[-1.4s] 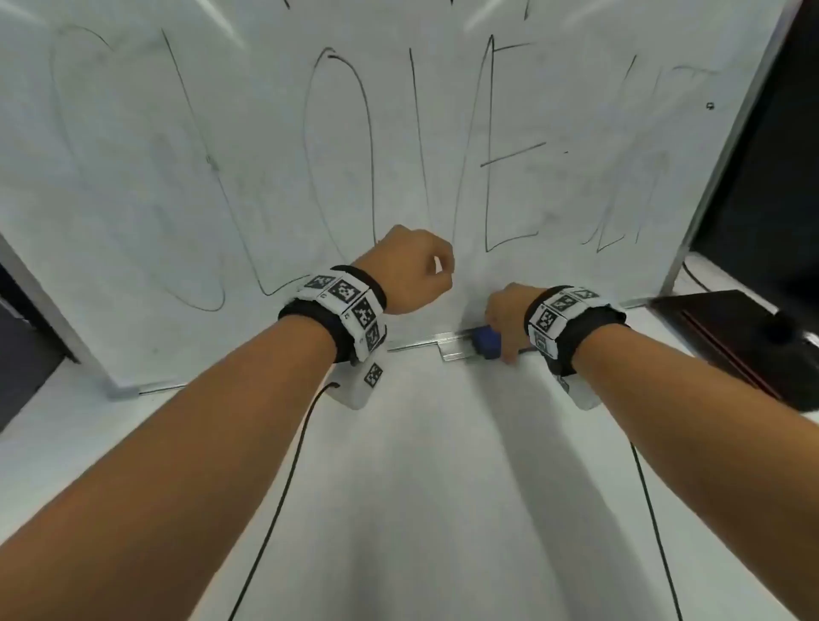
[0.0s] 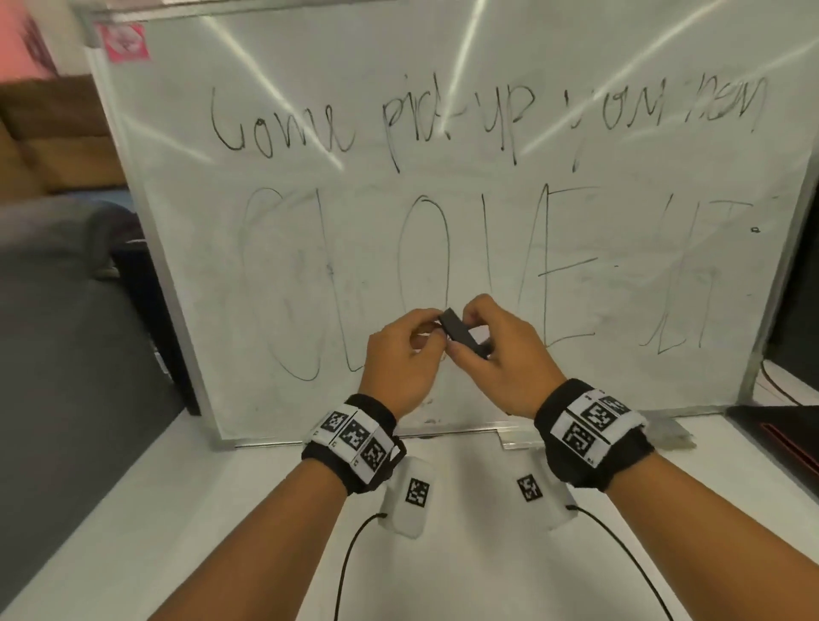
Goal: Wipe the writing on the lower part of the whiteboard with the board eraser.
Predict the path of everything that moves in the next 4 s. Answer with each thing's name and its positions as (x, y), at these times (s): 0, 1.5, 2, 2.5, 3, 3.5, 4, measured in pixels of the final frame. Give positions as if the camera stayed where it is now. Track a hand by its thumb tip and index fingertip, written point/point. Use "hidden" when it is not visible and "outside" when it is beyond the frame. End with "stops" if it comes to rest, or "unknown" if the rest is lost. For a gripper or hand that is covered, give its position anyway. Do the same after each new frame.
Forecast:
blue board eraser: (463, 334) (338, 368) (330, 380) (306, 384) (304, 385) (305, 360) (346, 373)
left hand: (438, 331)/(453, 315) (178, 332)/(198, 337) (229, 396)/(211, 396) (250, 412)/(214, 415) (239, 412)/(210, 417) (238, 412)/(209, 415) (300, 428)/(289, 430)
right hand: (449, 342)/(463, 330) (356, 390)/(332, 366) (355, 399)/(327, 382) (330, 404)/(304, 386) (327, 403)/(299, 385) (324, 377)/(301, 361) (364, 392)/(342, 373)

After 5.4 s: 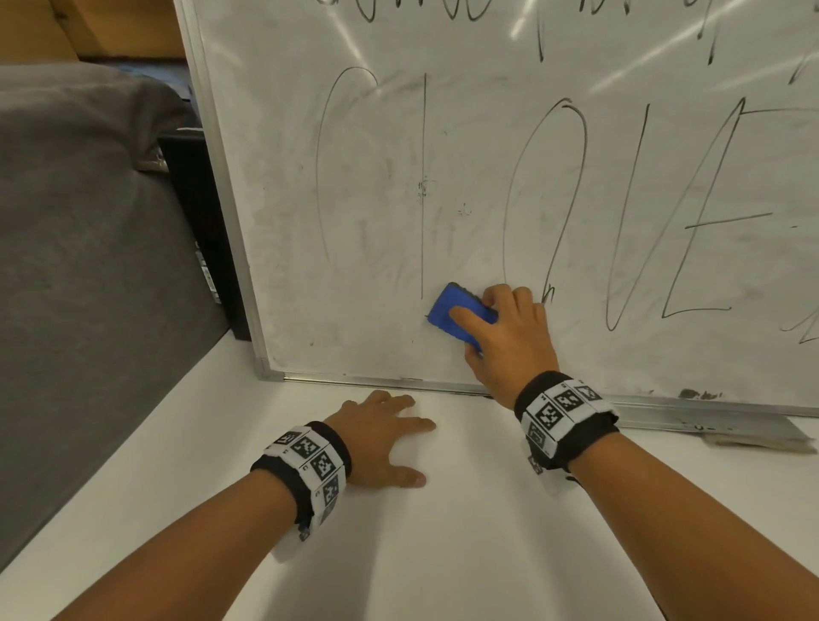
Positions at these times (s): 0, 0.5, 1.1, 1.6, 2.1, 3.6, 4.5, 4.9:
blue board eraser: (467, 319) (444, 312) (473, 300) (526, 323) (551, 337) (554, 331) (642, 343) (633, 339)
left hand: (426, 479)/(433, 420) (434, 477)/(443, 412) (454, 468)/(457, 420) (485, 485)/(487, 425) (495, 488)/(501, 422) (492, 491)/(503, 422) (571, 503)/(584, 440) (568, 507)/(587, 438)
right hand: (480, 345)/(463, 315) (461, 338)/(440, 313) (478, 326)/(469, 295) (525, 354)/(522, 317) (535, 361)/(549, 323) (564, 360)/(550, 326) (622, 353)/(645, 315) (615, 350)/(636, 311)

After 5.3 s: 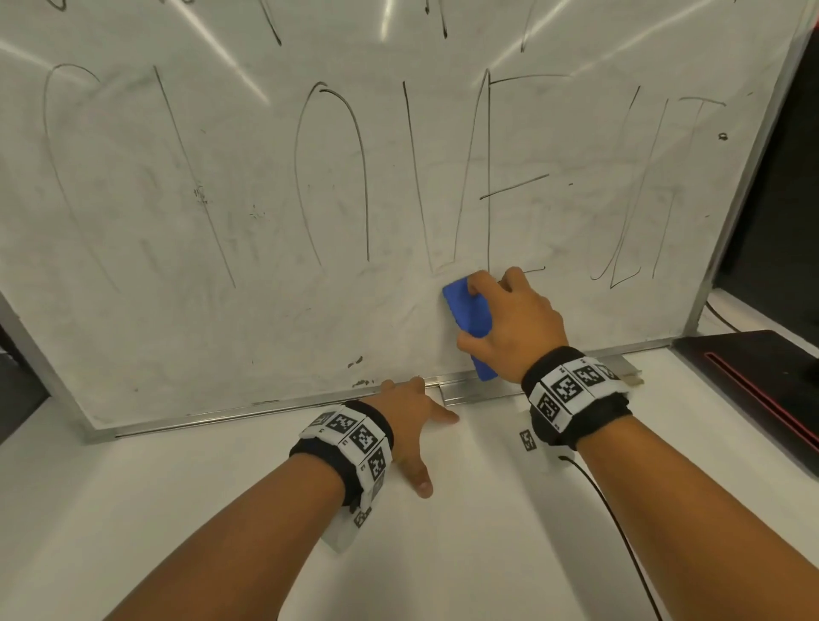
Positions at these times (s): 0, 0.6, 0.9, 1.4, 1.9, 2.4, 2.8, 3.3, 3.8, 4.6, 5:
blue board eraser: (475, 325) (536, 308) (532, 312) (544, 310) (569, 308) (611, 314) (590, 313) (602, 311) (622, 290) (633, 288) (642, 280)
left hand: (427, 495)/(454, 417) (432, 493)/(457, 412) (457, 473)/(476, 410) (477, 447)/(476, 408) (515, 442)/(547, 391) (517, 435)/(532, 392) (512, 432)/(529, 381) stops
right hand: (460, 337)/(473, 295) (517, 311)/(540, 278) (515, 312)/(537, 281) (530, 304)/(559, 280) (556, 304)/(582, 279) (599, 300)/(630, 293) (584, 296)/(614, 295) (604, 290)/(631, 295) (621, 270)/(651, 273) (631, 270)/(657, 270) (633, 266)/(664, 253)

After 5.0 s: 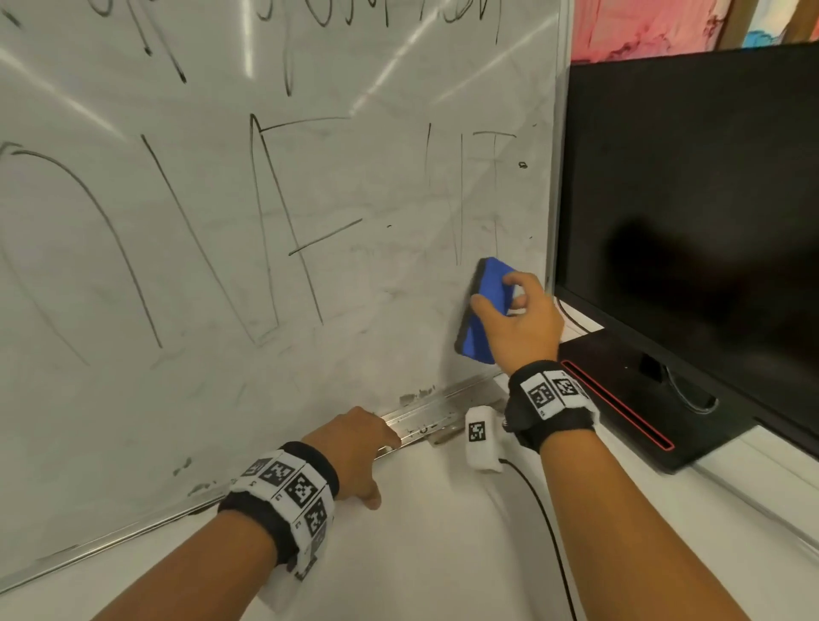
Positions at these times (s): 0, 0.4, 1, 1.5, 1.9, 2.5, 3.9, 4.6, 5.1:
blue board eraser: (485, 310) (480, 323) (426, 331) (327, 366) (319, 358) (334, 381) (253, 404) (153, 391) (133, 437)
left hand: (381, 502)/(399, 438) (380, 506)/(398, 442) (379, 502)/(398, 439) (321, 545)/(324, 474) (263, 577)/(267, 492) (241, 582)/(238, 507) outside/(150, 550) outside/(92, 564) outside/(90, 573)
right hand: (473, 298)/(499, 280) (465, 313)/(491, 293) (407, 329)/(433, 298) (310, 381)/(321, 332) (295, 366)/(315, 322) (313, 388)/(334, 349) (230, 413)/(250, 365) (127, 402)/(152, 347) (110, 453)/(129, 394)

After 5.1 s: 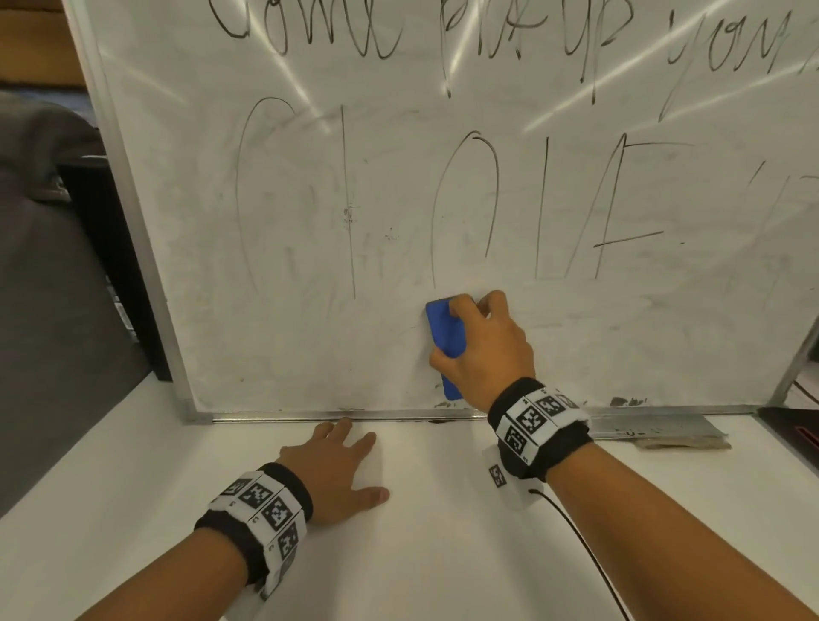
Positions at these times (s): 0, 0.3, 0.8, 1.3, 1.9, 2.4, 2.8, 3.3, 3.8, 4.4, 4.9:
blue board eraser: (449, 346) (436, 331) (426, 334) (368, 311) (337, 339) (287, 310) (262, 277) (257, 257) (260, 223) (260, 224) (252, 194)
left hand: (388, 491)/(371, 430) (387, 490)/(372, 430) (380, 489)/(374, 431) (332, 477)/(325, 434) (299, 475)/(286, 430) (300, 475)/(286, 429) (298, 477)/(285, 432) (285, 483)/(285, 434) (228, 332)/(209, 350) (167, 217)/(129, 169) (139, 186)/(138, 178)
right hand: (434, 351)/(453, 315) (419, 334)/(439, 298) (407, 338)/(428, 303) (352, 315)/(372, 276) (320, 346)/(335, 305) (273, 319)/(285, 279) (267, 312)/(265, 274) (280, 290)/(264, 259) (285, 253)/(267, 222) (286, 250)/(269, 228) (278, 224)/(264, 196)

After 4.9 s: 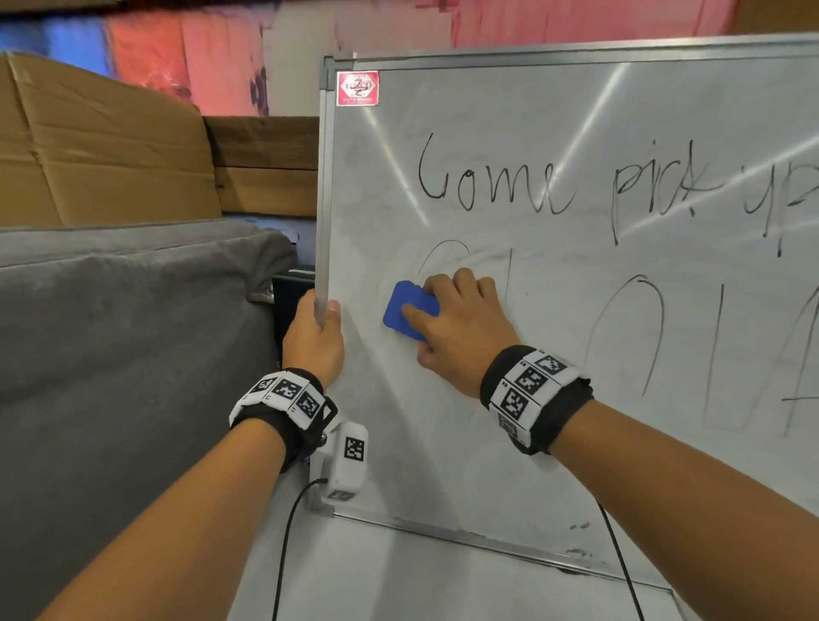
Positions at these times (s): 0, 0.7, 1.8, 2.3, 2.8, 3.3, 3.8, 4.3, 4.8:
blue board eraser: (417, 314) (443, 279) (475, 283) (436, 304) (452, 349) (471, 314) (480, 344) (522, 290) (517, 311)
left hand: (330, 300)/(326, 291) (361, 304)/(333, 266) (362, 308)/(336, 261) (362, 313)/(339, 268) (365, 324)/(350, 287) (368, 325)/(355, 292) (383, 382)/(370, 354) outside/(432, 572) outside/(438, 556)
right hand: (436, 341)/(427, 316) (456, 311)/(451, 279) (465, 308)/(476, 289) (427, 330)/(437, 312) (434, 358)/(451, 337) (449, 312)/(470, 279) (455, 345)/(476, 299) (508, 303)/(520, 269) (510, 343)/(510, 299)

